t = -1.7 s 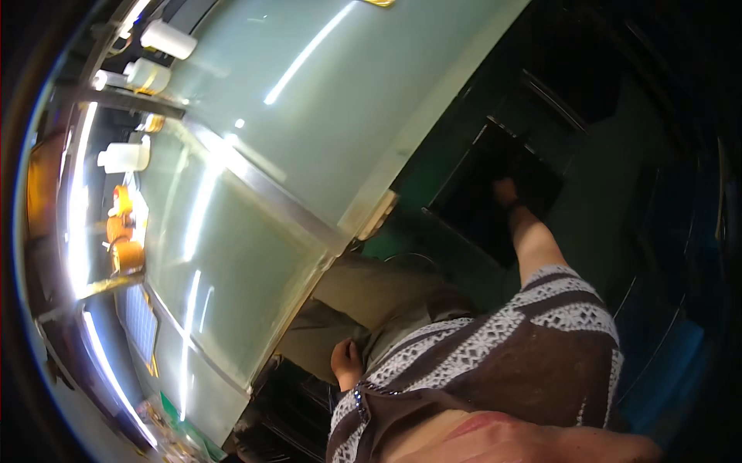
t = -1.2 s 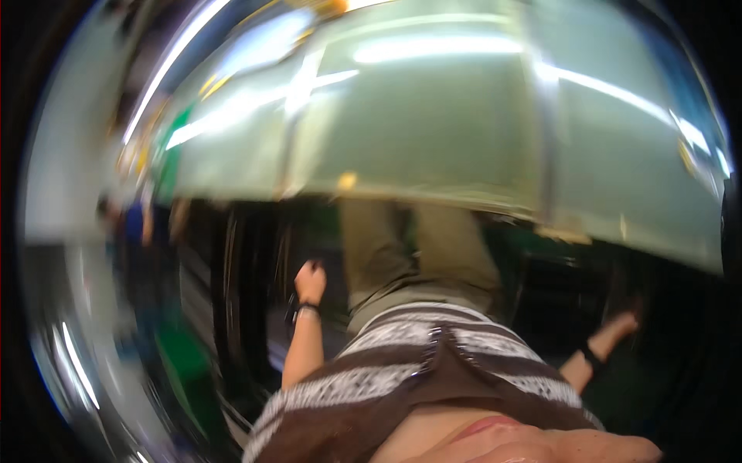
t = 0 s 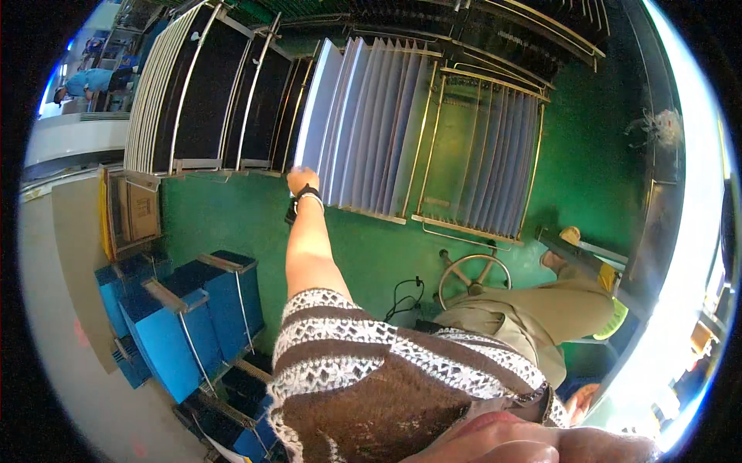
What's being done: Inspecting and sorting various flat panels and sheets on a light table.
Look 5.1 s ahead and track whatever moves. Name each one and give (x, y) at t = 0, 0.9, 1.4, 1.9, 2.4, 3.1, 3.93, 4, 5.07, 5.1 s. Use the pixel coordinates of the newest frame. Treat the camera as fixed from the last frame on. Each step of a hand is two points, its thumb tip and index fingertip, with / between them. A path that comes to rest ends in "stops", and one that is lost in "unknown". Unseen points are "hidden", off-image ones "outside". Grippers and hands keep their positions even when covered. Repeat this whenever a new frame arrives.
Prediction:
pale blue panel: (318, 110) (309, 106) (235, 11) hidden hidden hidden hidden hidden hidden hidden
left hand: (304, 167)/(301, 168) (281, 139)/(282, 140) (119, 158)/(119, 153) outside (652, 36)/(642, 49) unknown
right hand: (597, 405)/(605, 395) (600, 410)/(605, 400) (577, 377)/(577, 361) (663, 321)/(686, 259) (633, 346)/(661, 320) (667, 407)/(673, 393) unknown

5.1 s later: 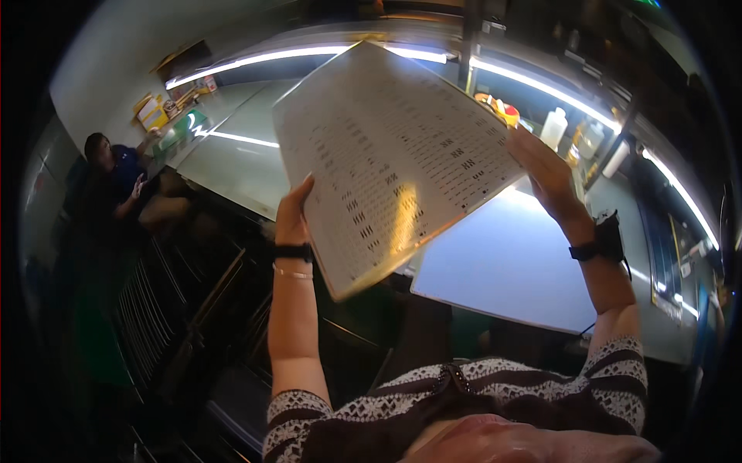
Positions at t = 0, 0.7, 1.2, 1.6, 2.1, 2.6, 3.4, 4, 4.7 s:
pale blue panel: (388, 162) (375, 77) (321, 203) (315, 215) (328, 200) (336, 196) stops
transparent film with black printed patterns: (388, 162) (382, 81) (321, 202) (315, 215) (303, 104) (314, 169) (372, 154) (515, 251) (528, 272)
left hand: (305, 177)/(320, 175) (263, 167)/(272, 165) (299, 239)/(316, 216) (288, 272)/(318, 237) (334, 245)/(336, 247) (305, 205)/(287, 194) (311, 160)/(309, 156) (381, 222)/(392, 224) (394, 216)/(387, 221)
right hand: (525, 158)/(511, 142) (461, 100)/(450, 83) (368, 270)/(348, 250) (369, 275)/(359, 267) (367, 42)/(357, 38) (356, 136)/(347, 137) (521, 118)/(506, 115) (605, 298)/(601, 286) (577, 346)/(585, 330)

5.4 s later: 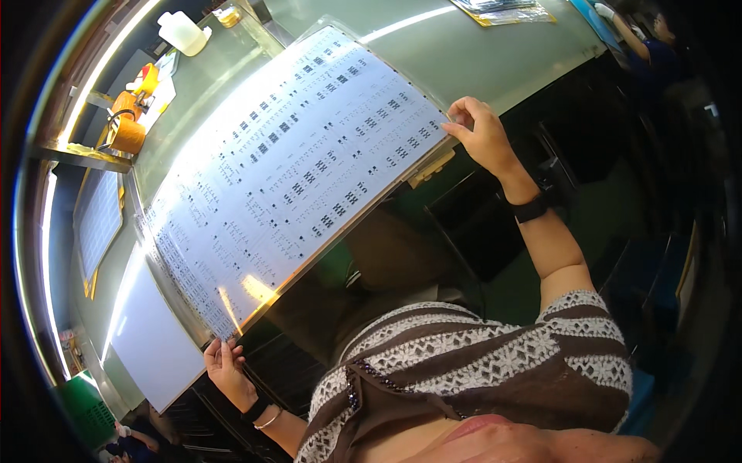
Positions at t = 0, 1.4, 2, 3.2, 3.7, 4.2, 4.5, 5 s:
pale blue panel: (290, 174) (290, 174) (290, 174) (290, 174) (274, 184) (268, 170) (265, 163) (240, 294)
pale blue panel: (151, 336) (151, 336) (151, 336) (151, 336) (151, 336) (161, 352) (161, 350) (135, 363)
transparent film with black printed patterns: (290, 174) (274, 206) (285, 186) (279, 188) (268, 199) hidden hidden hidden
left hand: (222, 344)/(219, 339) (241, 334)/(230, 333) (238, 340)/(253, 341) (175, 203)/(155, 206) (261, 333)/(227, 326) (205, 382)/(207, 353) (192, 359)/(193, 352) (203, 417)/(187, 398)
right hand: (445, 125)/(455, 117) (467, 127)/(471, 118) (368, 34)/(351, 25) (461, 144)/(454, 97) (382, 182)/(349, 176) unknown

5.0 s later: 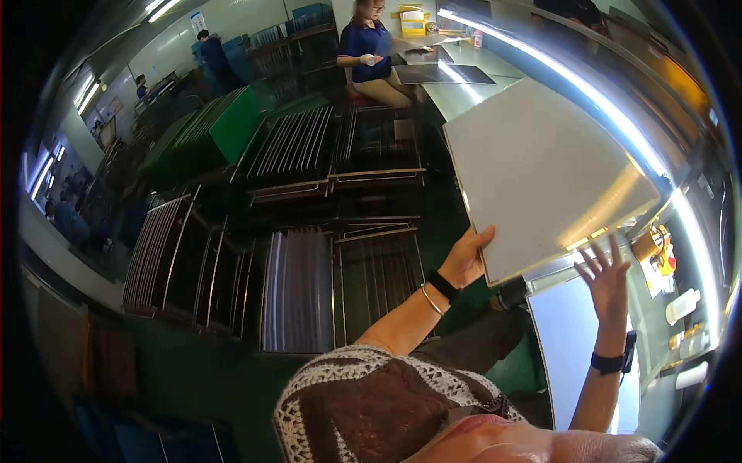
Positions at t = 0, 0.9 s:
pale blue panel: (539, 179) (497, 198)
left hand: (489, 224)/(501, 215) (471, 198)/(490, 199)
right hand: (626, 259)/(603, 236) (503, 281)/(508, 248)

